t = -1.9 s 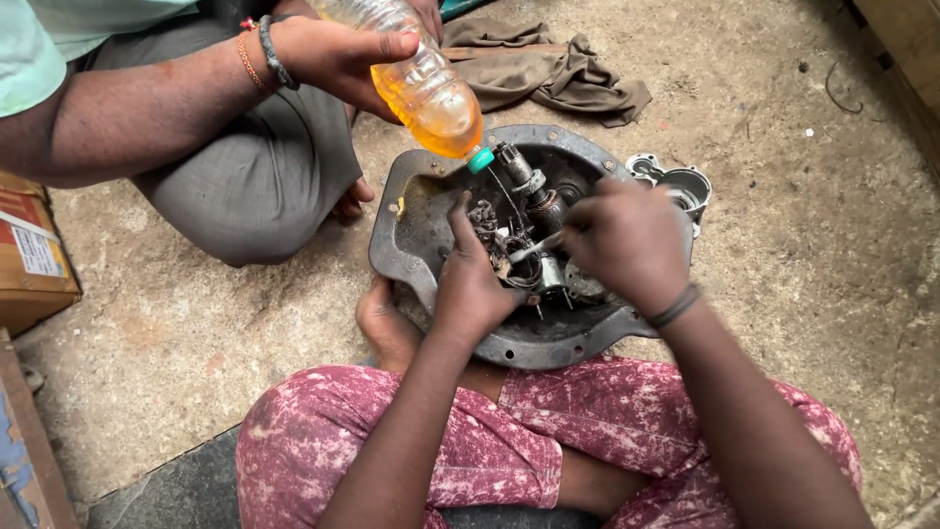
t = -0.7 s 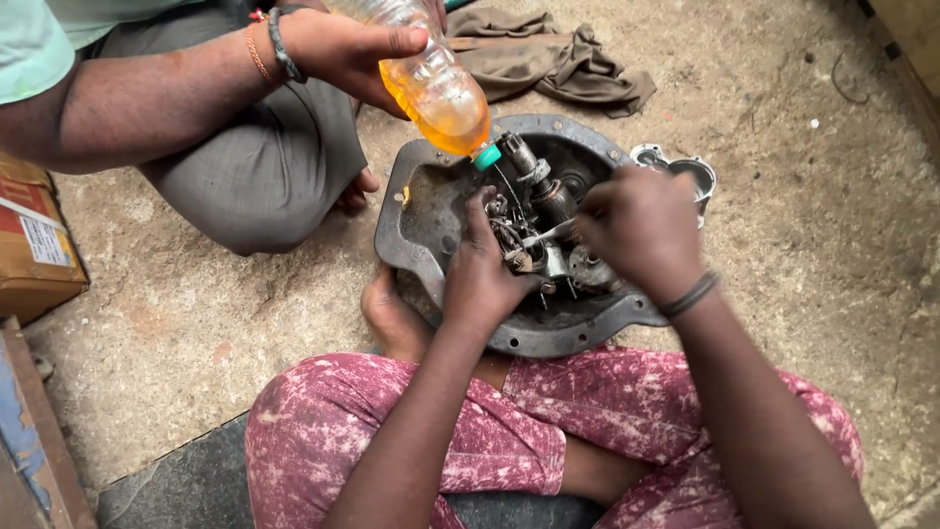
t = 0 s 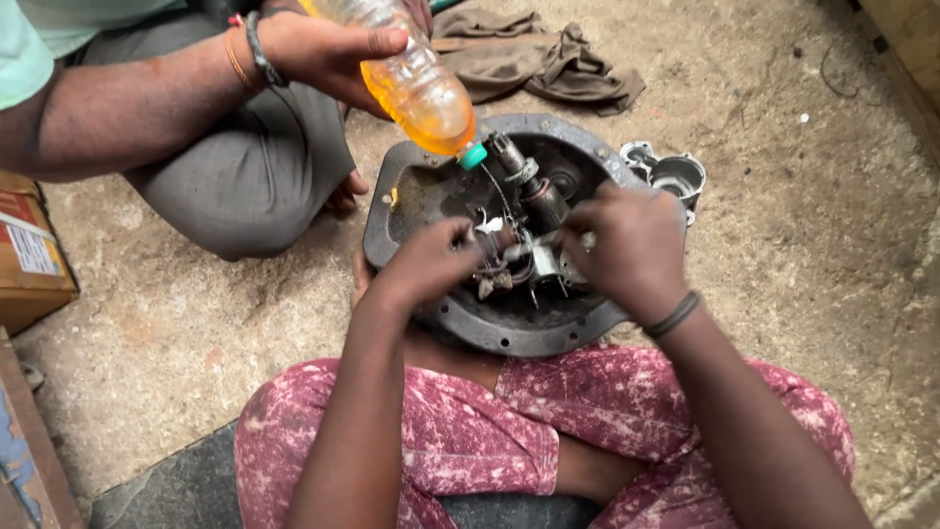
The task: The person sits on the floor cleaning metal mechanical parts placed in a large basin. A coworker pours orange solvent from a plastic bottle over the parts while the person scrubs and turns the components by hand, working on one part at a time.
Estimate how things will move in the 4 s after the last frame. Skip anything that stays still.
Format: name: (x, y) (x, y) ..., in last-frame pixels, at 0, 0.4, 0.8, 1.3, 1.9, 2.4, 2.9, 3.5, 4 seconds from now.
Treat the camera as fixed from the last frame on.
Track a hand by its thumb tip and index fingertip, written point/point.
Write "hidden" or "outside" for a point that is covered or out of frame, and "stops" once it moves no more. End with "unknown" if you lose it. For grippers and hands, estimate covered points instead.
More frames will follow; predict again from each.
left hand: (501, 270)/(480, 243) (498, 280)/(498, 229) (507, 300)/(504, 207) (521, 299)/(497, 230) (506, 281)/(500, 231) (515, 289)/(484, 218) (526, 297)/(494, 221) (518, 288)/(491, 227) (514, 287)/(506, 236)
right hand: (561, 241)/(569, 235) (566, 224)/(577, 219) (547, 238)/(558, 234) (563, 221)/(575, 217) (571, 222)/(582, 217) (565, 233)/(577, 227) (565, 232)/(577, 230) (571, 238)/(577, 232) (551, 243)/(556, 234)

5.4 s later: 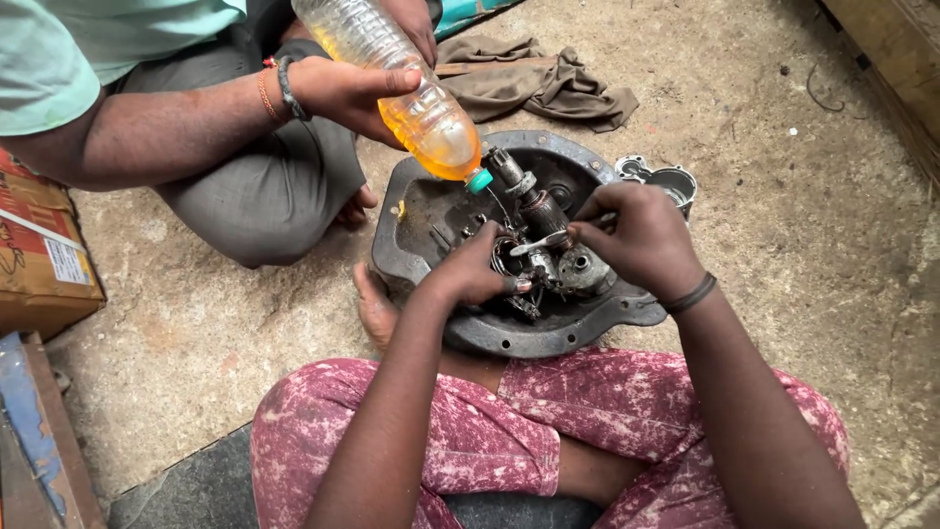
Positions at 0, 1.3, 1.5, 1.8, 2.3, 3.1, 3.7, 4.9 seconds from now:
white toothbrush: (549, 240) (544, 229) (530, 243) (535, 243) (542, 249) (542, 256) (549, 259) (532, 244)
left hand: (526, 291)/(502, 233) (518, 285)/(508, 234) (522, 287)/(512, 235) (521, 290)/(509, 235) (521, 298)/(512, 243) (513, 297)/(513, 237) (515, 308)/(510, 234) (509, 299)/(492, 236)
right hand: (571, 229)/(582, 228) (558, 216)/(566, 218) (532, 238)/(544, 240) (542, 241)/(552, 238) (562, 237)/(574, 240) (556, 248)/(568, 247) (571, 249)/(586, 244) (544, 236)/(556, 229)

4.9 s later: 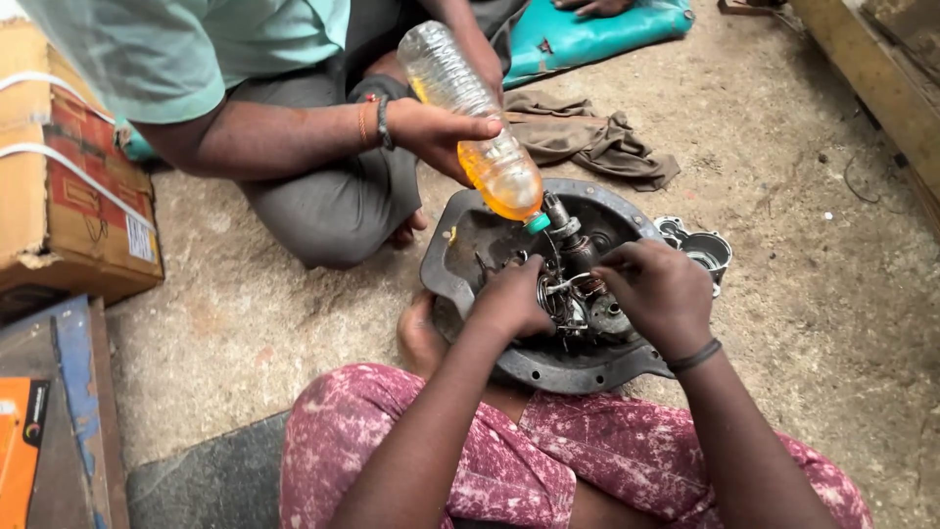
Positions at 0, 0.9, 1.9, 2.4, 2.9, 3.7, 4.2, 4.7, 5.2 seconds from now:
white toothbrush: (580, 278) (600, 282) (586, 274) (575, 284) (577, 282) (575, 295) (584, 281) (578, 268) (581, 284)
right hand: (593, 272)/(605, 267) (631, 259)/(645, 272) (602, 258)/(613, 265) (586, 280)/(602, 269) (605, 272)/(621, 267) (593, 282)/(601, 285) (605, 269)/(618, 269) (600, 257)/(613, 257) (611, 277)/(629, 279)

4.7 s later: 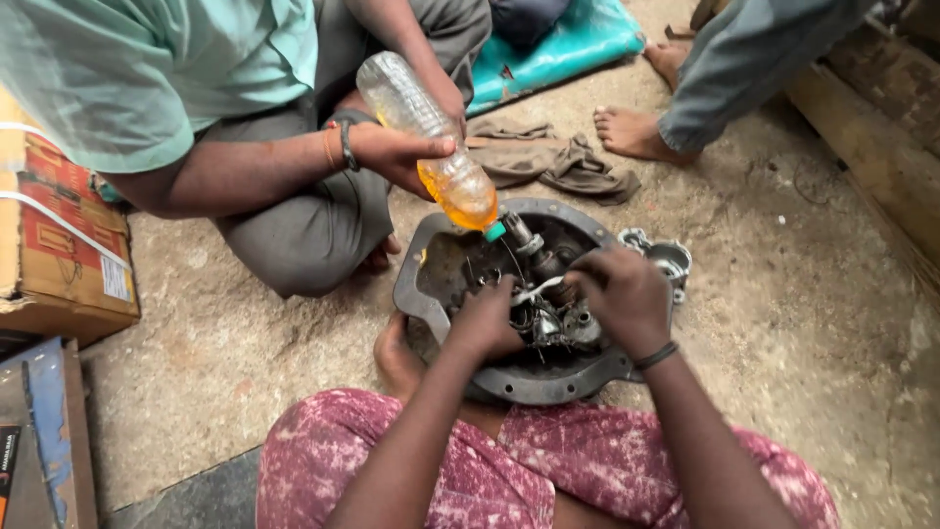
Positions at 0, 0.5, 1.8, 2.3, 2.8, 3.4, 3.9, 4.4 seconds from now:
white toothbrush: (546, 285) (551, 300) (524, 308) (532, 325) (532, 305) (531, 312) (537, 328) (537, 322)
left hand: (518, 338)/(516, 289) (519, 336)/(514, 287) (541, 319)/(515, 287) (538, 325)/(504, 268) (543, 333)/(507, 272) (545, 336)/(505, 269) (547, 321)/(516, 275) (535, 322)/(505, 270)
right hand: (565, 273)/(578, 272) (577, 291)/(595, 292) (534, 329)/(545, 330) (540, 354)/(552, 358) (546, 330)/(555, 335) (546, 333)/(551, 342) (553, 355)/(562, 365) (550, 348)/(562, 356)

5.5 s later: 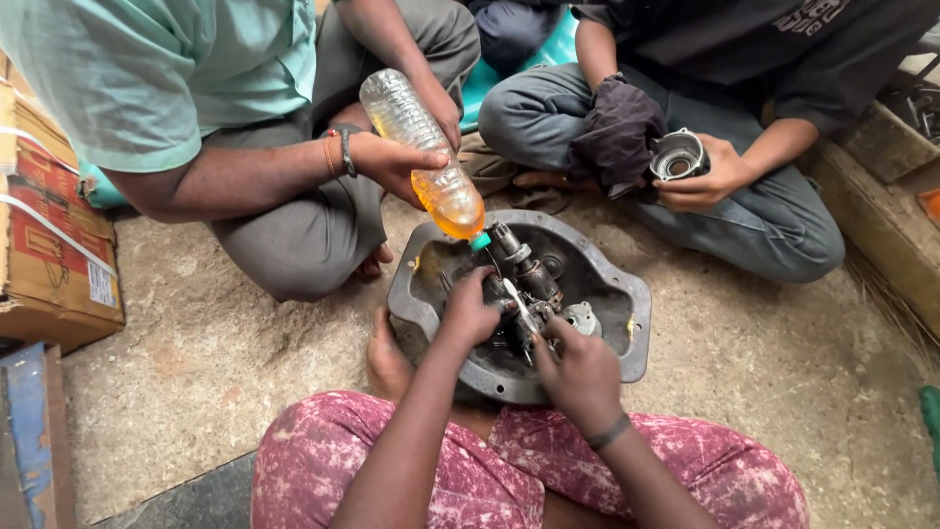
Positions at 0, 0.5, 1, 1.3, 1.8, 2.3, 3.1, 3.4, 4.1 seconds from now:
left hand: (505, 305)/(492, 270) (504, 303)/(489, 265) (500, 304)/(488, 264) (516, 320)/(489, 273) (512, 313)/(485, 284) (499, 272)/(483, 279) (491, 264)/(509, 277) (482, 265)/(505, 273) (464, 270)/(498, 275)
right hand: (536, 337)/(543, 344) (543, 337)/(548, 344) (539, 333)/(547, 340) (529, 330)/(538, 334) (541, 345)/(548, 353) (550, 344)/(557, 350) (554, 324)/(558, 333) (553, 332)/(554, 336) (511, 333)/(514, 336)

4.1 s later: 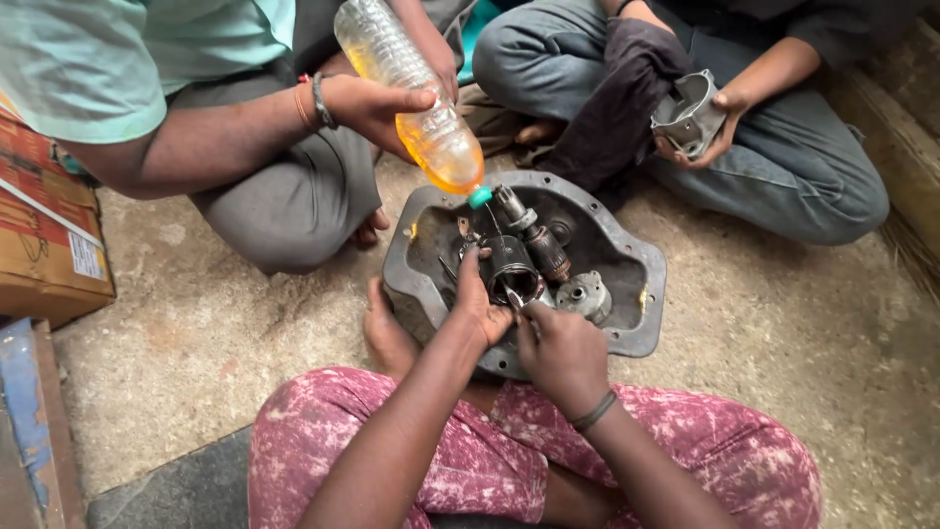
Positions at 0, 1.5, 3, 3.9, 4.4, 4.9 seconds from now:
right hand: (521, 319)/(525, 321) (526, 309)/(531, 306) (524, 317)/(535, 319) (528, 307)/(535, 320) (530, 316)/(539, 312) (534, 320)/(543, 332)

